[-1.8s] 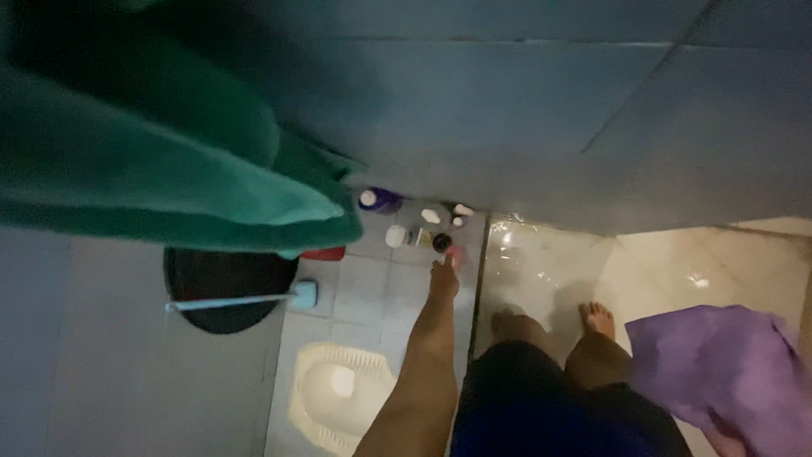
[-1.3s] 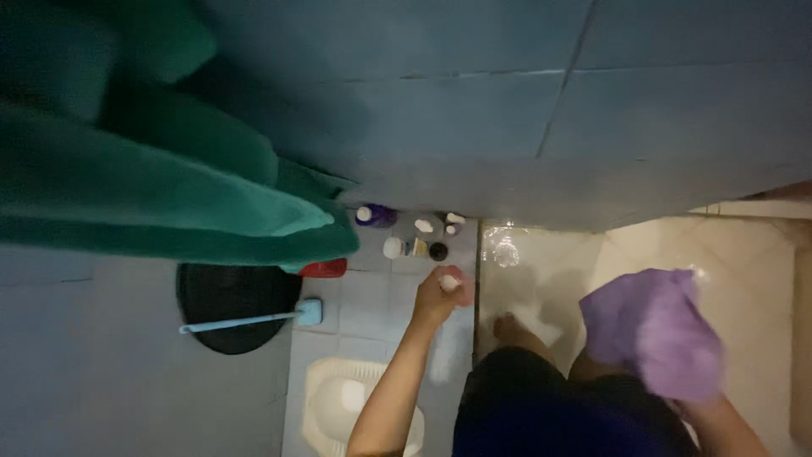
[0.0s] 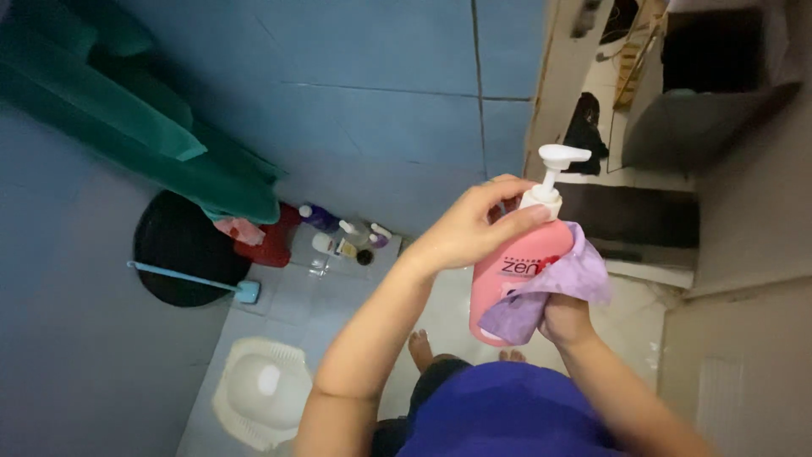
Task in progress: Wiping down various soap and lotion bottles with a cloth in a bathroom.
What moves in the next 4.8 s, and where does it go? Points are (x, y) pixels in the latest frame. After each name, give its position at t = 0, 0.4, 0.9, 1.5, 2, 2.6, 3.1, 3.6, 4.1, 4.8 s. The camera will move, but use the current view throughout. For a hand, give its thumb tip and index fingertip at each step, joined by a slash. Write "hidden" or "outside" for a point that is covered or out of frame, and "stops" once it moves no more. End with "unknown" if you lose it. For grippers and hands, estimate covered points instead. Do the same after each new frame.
purple cloth: (558, 279) (596, 253) (624, 231) (531, 264) (530, 262) (568, 258) (579, 268) (542, 317) (593, 256) (502, 265)
pink pump soap bottle: (518, 260) (528, 260) (482, 248) (483, 224) (496, 231) (526, 236) (511, 239) (509, 236) (487, 241) (484, 223)
left hand: (537, 217)/(535, 186) (516, 208)/(535, 191) (429, 205)/(440, 179) (454, 215)/(431, 185) (500, 238)/(481, 218) (549, 269)/(527, 240) (460, 227)/(443, 190) (510, 245)/(473, 186) (471, 231)/(471, 214) (469, 224)/(475, 212)
right hand: (557, 255)/(546, 230) (609, 234)/(579, 210) (557, 260)/(568, 205) (505, 260)/(528, 209) (471, 257)/(513, 197) (534, 232)/(525, 194) (559, 232)/(524, 212) (567, 234)/(526, 223) (637, 241)/(575, 231) (506, 306)/(491, 267)

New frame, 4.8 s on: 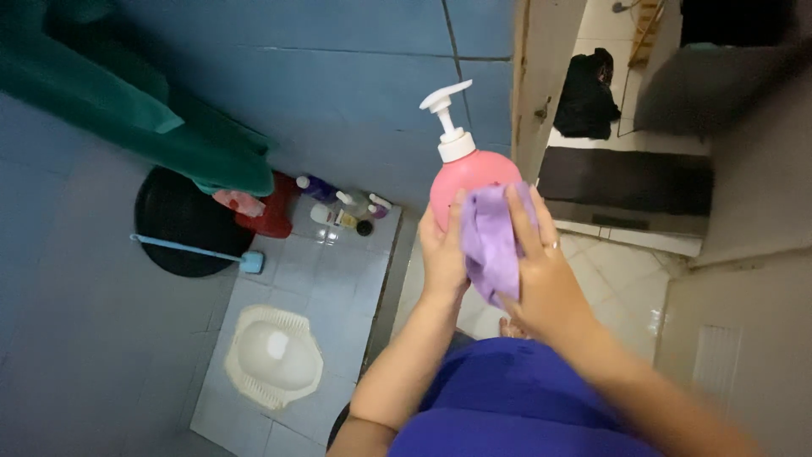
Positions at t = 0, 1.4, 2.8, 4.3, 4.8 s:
purple cloth: (492, 241) (626, 215) (580, 257) (458, 185) (596, 271)
pink pump soap bottle: (476, 197) (553, 226) (530, 220) (617, 227) (655, 219)
left hand: (459, 198)/(467, 184) (565, 296)/(514, 194) (556, 291)/(484, 195) (455, 208)/(450, 160) (579, 313)/(608, 288)
right hand: (495, 284)/(480, 243) (622, 210)/(599, 156) (631, 220)/(594, 183) (659, 240)/(594, 178) (740, 278)/(643, 194)

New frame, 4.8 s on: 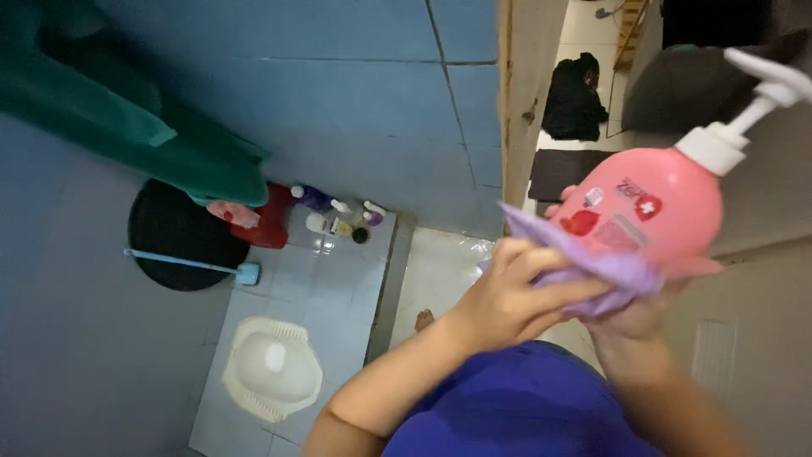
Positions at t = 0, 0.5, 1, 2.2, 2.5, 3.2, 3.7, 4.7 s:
purple cloth: (586, 264) (530, 217) (528, 267) (498, 233) (519, 221) (513, 188) (499, 233) (450, 228)
pink pump soap bottle: (641, 209) (646, 198) (644, 188) (635, 183) (591, 183) (543, 230) (540, 232) (493, 260)
left hand: (572, 307)/(598, 280) (508, 245)/(514, 219) (525, 293)/(537, 279) (513, 281)/(519, 244) (506, 222)/(515, 188) (491, 213)/(519, 189) (473, 256)/(491, 236) (438, 243)/(444, 229)
right hand: (725, 264)/(628, 186) (748, 229)/(630, 166) (737, 198)/(627, 158) (633, 203)/(618, 157) (609, 230)/(583, 158) (576, 266)/(525, 204) (513, 284)/(527, 210) (474, 305)/(495, 215)

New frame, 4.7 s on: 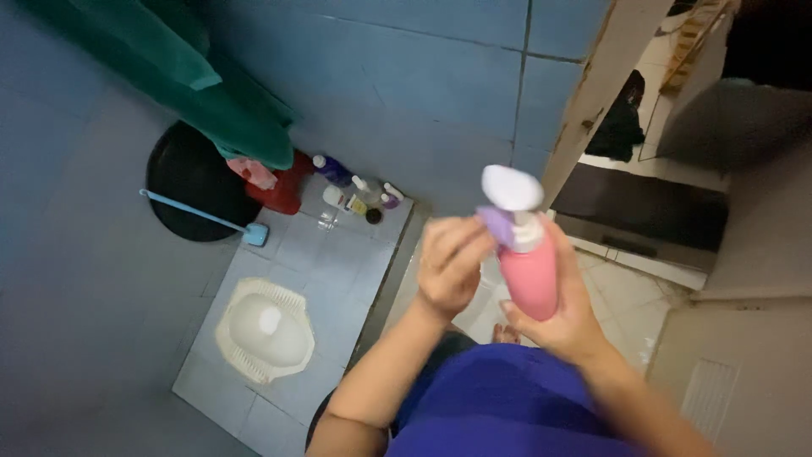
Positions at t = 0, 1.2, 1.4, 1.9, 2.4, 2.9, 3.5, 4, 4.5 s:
purple cloth: (496, 226) (378, 273) (346, 269) (293, 270) (283, 286) (284, 270) (301, 258) (283, 298) (264, 296)
pink pump soap bottle: (530, 267) (441, 299) (408, 297) (354, 300) (345, 304) (348, 298) (340, 285) (353, 305) (367, 319)
left hand: (478, 240)/(491, 226) (395, 262)/(395, 248) (356, 264)/(358, 252) (290, 274)/(294, 263) (290, 271)/(290, 261) (279, 280)/(281, 267) (293, 276)/(290, 251) (305, 257)/(311, 248) (291, 283)/(300, 272)
right hand: (502, 308)/(541, 222) (424, 344)/(444, 256) (390, 336)/(410, 253) (337, 340)/(356, 260) (331, 347)/(346, 263) (329, 338)/(350, 257) (325, 319)/(333, 247) (357, 342)/(351, 261) (375, 359)/(368, 276)

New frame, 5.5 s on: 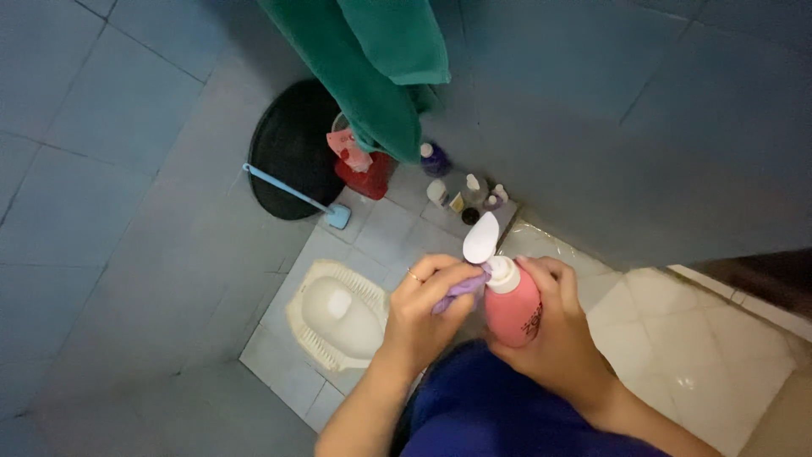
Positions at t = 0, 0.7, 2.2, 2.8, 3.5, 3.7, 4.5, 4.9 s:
purple cloth: (462, 289) (475, 276) (469, 305) (480, 311) (467, 299) (478, 301) (441, 286) (458, 292)
pink pump soap bottle: (511, 302) (509, 303) (510, 332) (522, 341) (521, 334) (521, 337) (499, 293) (516, 268)
left hand: (468, 289)/(472, 270) (472, 298)/(478, 280) (485, 288)/(494, 277) (488, 293)/(500, 288) (486, 283)/(495, 274) (497, 291)/(505, 284) (471, 302)/(468, 276) (466, 303)/(461, 278)
right hand: (489, 334)/(522, 256) (489, 333)/(514, 258) (509, 373)/(514, 280) (524, 387)/(526, 292) (521, 382)/(518, 292) (520, 381)/(528, 287) (485, 320)/(497, 245) (517, 304)/(506, 226)

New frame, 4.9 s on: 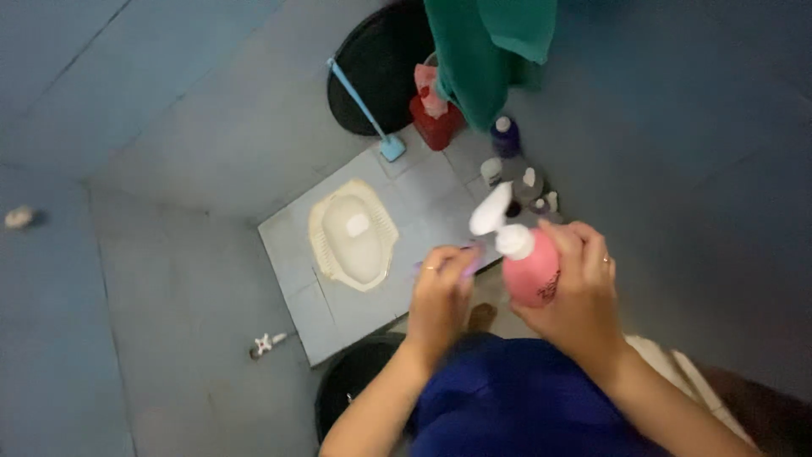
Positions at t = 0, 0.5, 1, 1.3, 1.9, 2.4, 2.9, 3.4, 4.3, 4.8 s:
purple cloth: (467, 263) (494, 305) (484, 312) (488, 312) (485, 322) (512, 341) (525, 323) (523, 334) (522, 337) (505, 349)
pink pump soap bottle: (530, 267) (547, 307) (546, 305) (550, 303) (542, 314) (556, 338) (561, 336) (562, 312) (600, 322) (581, 382)
left hand: (469, 276)/(476, 252) (498, 287)/(498, 273) (512, 327)/(520, 302) (521, 323)/(526, 297) (466, 303)/(458, 285) (519, 317)/(513, 294) (534, 328)/(527, 310) (535, 340)/(533, 318) (499, 306)/(506, 291) (486, 333)/(486, 313)
right hand: (514, 299)/(542, 223) (533, 337)/(552, 257) (534, 344)/(536, 259) (530, 337)/(537, 255) (534, 353)/(544, 257) (565, 379)/(528, 288) (555, 371)/(529, 284) (540, 343)/(561, 270) (609, 333)/(549, 264) (620, 390)/(525, 350)

